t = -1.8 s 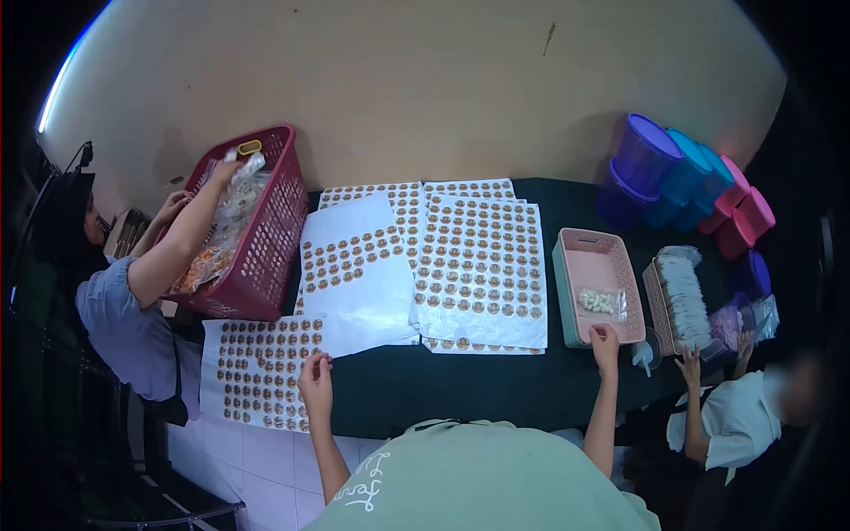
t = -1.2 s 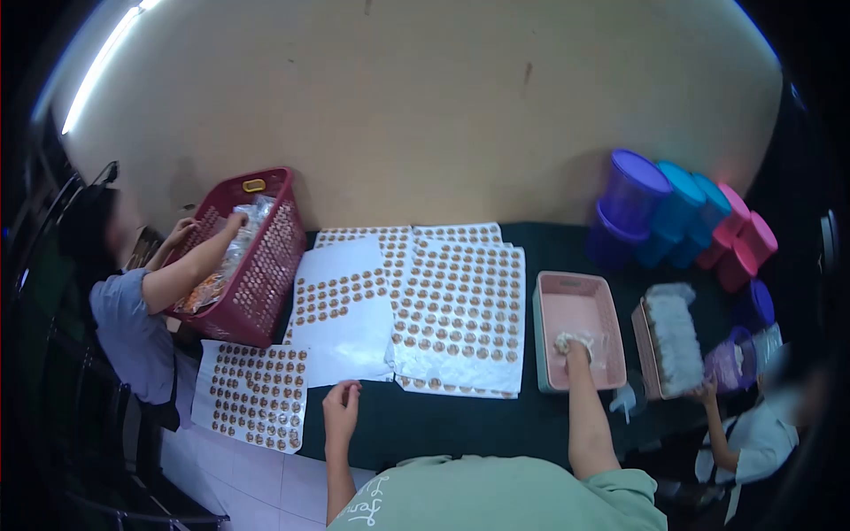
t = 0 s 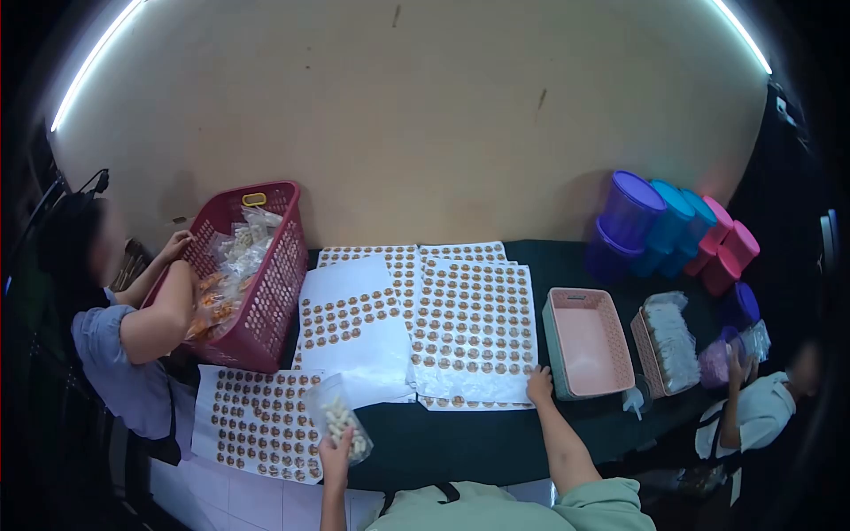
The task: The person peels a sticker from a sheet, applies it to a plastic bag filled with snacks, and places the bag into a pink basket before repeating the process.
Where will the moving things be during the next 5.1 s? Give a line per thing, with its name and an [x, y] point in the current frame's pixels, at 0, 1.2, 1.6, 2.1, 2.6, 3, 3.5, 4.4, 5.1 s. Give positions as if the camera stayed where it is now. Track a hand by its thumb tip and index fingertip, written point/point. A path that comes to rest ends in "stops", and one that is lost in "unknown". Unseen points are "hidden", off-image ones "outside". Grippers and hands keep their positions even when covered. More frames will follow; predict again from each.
clear zip bag of white snacks: [339, 419] [341, 391] [373, 377] stops
round brown sticker: [527, 369] [449, 381] [386, 386] [382, 390] stops
left hand: [350, 431]/[348, 427] [337, 395]/[350, 391] [376, 390]/[380, 376] [370, 397]/[378, 382] [378, 397]/[378, 381] unknown
right hand: [529, 381]/[538, 369] [453, 387]/[452, 382] [393, 394]/[391, 387] [387, 399]/[394, 384] [385, 399]/[396, 382] [391, 391]/[410, 366] [388, 400]/[393, 397] [383, 392]/[393, 382] [376, 398]/[392, 383]

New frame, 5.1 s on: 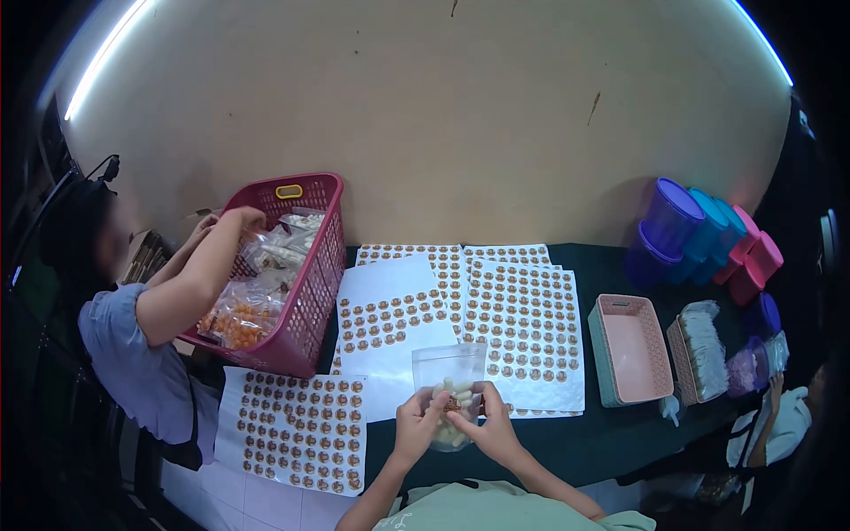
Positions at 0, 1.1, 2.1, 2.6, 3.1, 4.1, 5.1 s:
clear zip bag of white snacks: [450, 396] [466, 402] [455, 395] [460, 402] [461, 398] [449, 388] [404, 432]
round brown sticker: [450, 404] [467, 415] [460, 407] [460, 412] [461, 410] [449, 397] [397, 436]
left hand: [444, 396]/[448, 393] [473, 422]/[469, 404] [452, 415]/[444, 395] [453, 419]/[444, 395] [457, 423]/[450, 400] [439, 403]/[437, 382] [398, 413]/[411, 408]
right hand: [451, 414]/[465, 396] [472, 407]/[486, 406] [462, 422]/[472, 404] [458, 411]/[470, 398] [465, 406]/[484, 372] [457, 400]/[455, 399] [435, 417]/[443, 414]

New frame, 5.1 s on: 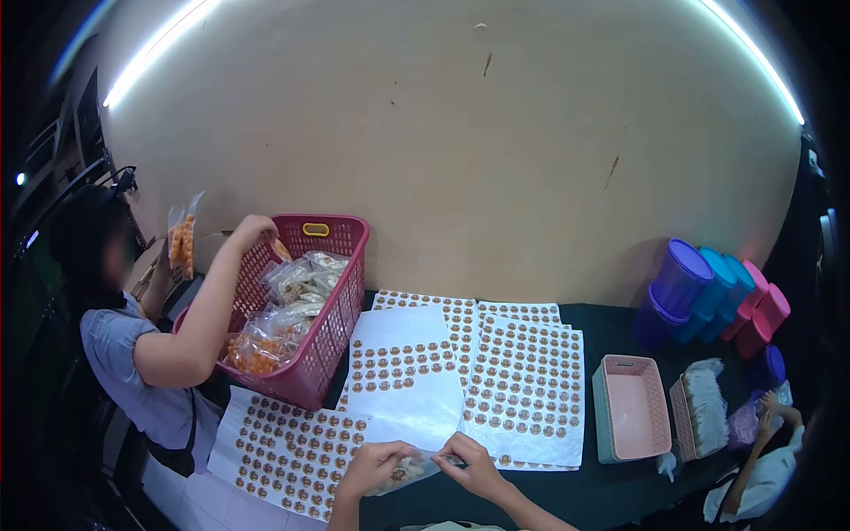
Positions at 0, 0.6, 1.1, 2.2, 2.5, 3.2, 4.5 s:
clear zip bag of white snacks: [405, 471] [443, 443] [433, 466] [407, 479] [404, 465] [312, 298] hidden
round brown sticker: [398, 474] hidden hidden [420, 484] [415, 468] [317, 300] hidden
left hand: [402, 453]/[414, 450] [444, 461]/[446, 437] [430, 459]/[431, 455] [394, 448]/[409, 440] [380, 460]/[378, 445] [278, 441]/[287, 438] [377, 470]/[378, 467]
right hand: [437, 460]/[445, 459] [459, 449]/[462, 456] [439, 465]/[450, 460] [438, 506]/[421, 488] [439, 488]/[432, 472] [302, 333]/[321, 323] [411, 456]/[411, 469]

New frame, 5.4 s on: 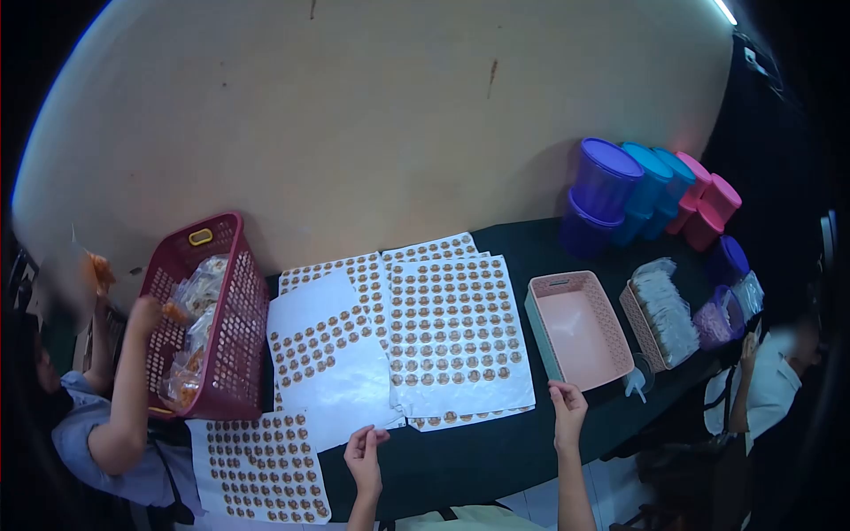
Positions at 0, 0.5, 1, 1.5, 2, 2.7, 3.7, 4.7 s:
clear zip bag of white snacks: hidden hidden hidden hidden hidden hidden [713, 375] [623, 358]
left hand: [376, 436]/[372, 424] [349, 445]/[314, 429] [320, 449]/[286, 441] [342, 447]/[291, 432] [405, 414]/[389, 400] [411, 402]/[423, 398] [456, 477]/[458, 469] [498, 464]/[478, 444]
right hand: [541, 401]/[554, 378] [523, 383]/[523, 378] [480, 399]/[522, 358] unknown

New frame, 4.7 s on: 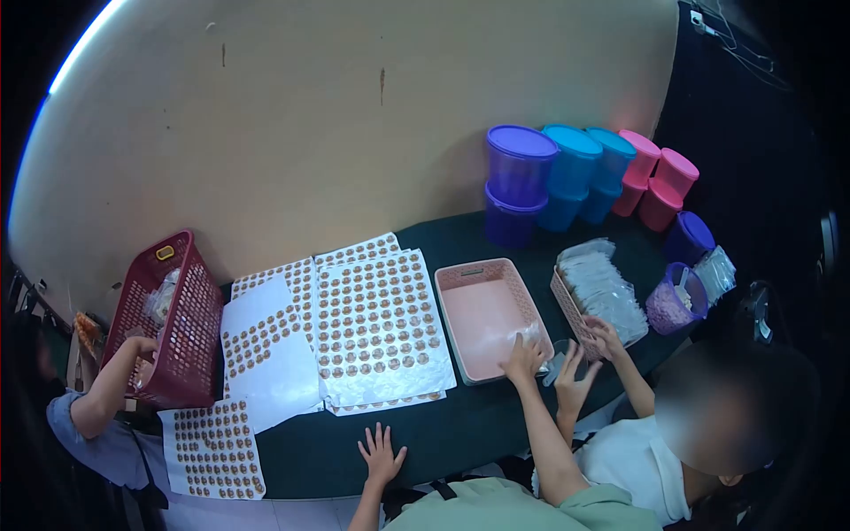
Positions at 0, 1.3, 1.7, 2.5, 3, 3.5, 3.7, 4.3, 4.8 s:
clear zip bag of white snacks: [527, 345] [301, 416] [268, 422] [258, 440] [266, 423] [275, 425] [264, 418] [183, 380] [186, 386]
round brown sticker: [422, 358] [422, 358] [422, 358] [422, 358] [431, 360] [426, 360] [403, 361] [242, 370] [220, 397]
left hand: [406, 450]/[387, 429] [307, 409]/[323, 412] [269, 414]/[288, 415] [258, 435]/[273, 433] [267, 415]/[282, 415] [277, 417]/[290, 418] [270, 414]/[277, 412] [212, 383]/[219, 367] [210, 392]/[221, 375]
right hand: [509, 357]/[523, 334] [326, 433]/[330, 435] [375, 389]/[375, 390] [424, 358]/[433, 359] [429, 357]/[438, 359] [426, 359]/[429, 359] [408, 361]/[411, 360] [244, 372]/[246, 365] [223, 399]/[226, 389]

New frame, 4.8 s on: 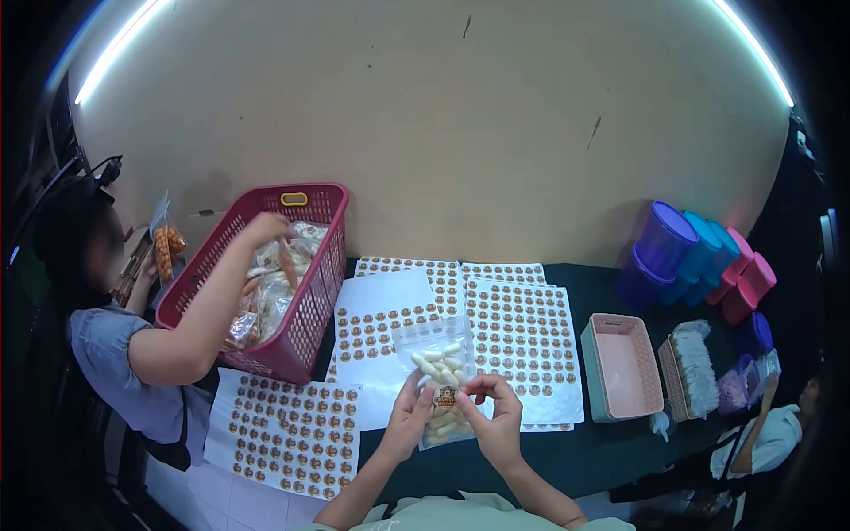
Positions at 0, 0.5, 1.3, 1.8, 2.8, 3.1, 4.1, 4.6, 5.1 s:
clear zip bag of white snacks: [438, 381] [439, 397] [445, 410] [448, 406] [443, 421] [432, 410] [429, 393] [451, 401] [464, 408]
round brown sticker: [446, 397] [445, 409] [443, 422] [452, 417] [444, 429] [427, 420] [431, 403] [460, 407] [465, 415]
left hand: [429, 389]/[429, 369] [440, 417]/[432, 384] [437, 423]/[434, 396] [443, 416]/[440, 393] [434, 430]/[441, 424] [418, 412]/[426, 413] [428, 410]/[425, 401] [455, 423]/[445, 404] [460, 412]/[457, 403]
right hand: [459, 401]/[469, 389] [457, 412]/[475, 390] [449, 423]/[460, 396] [451, 428]/[461, 397] [448, 415]/[440, 408] [428, 417]/[428, 399] [438, 399]/[441, 398] [461, 397]/[469, 405] [469, 413]/[466, 409]

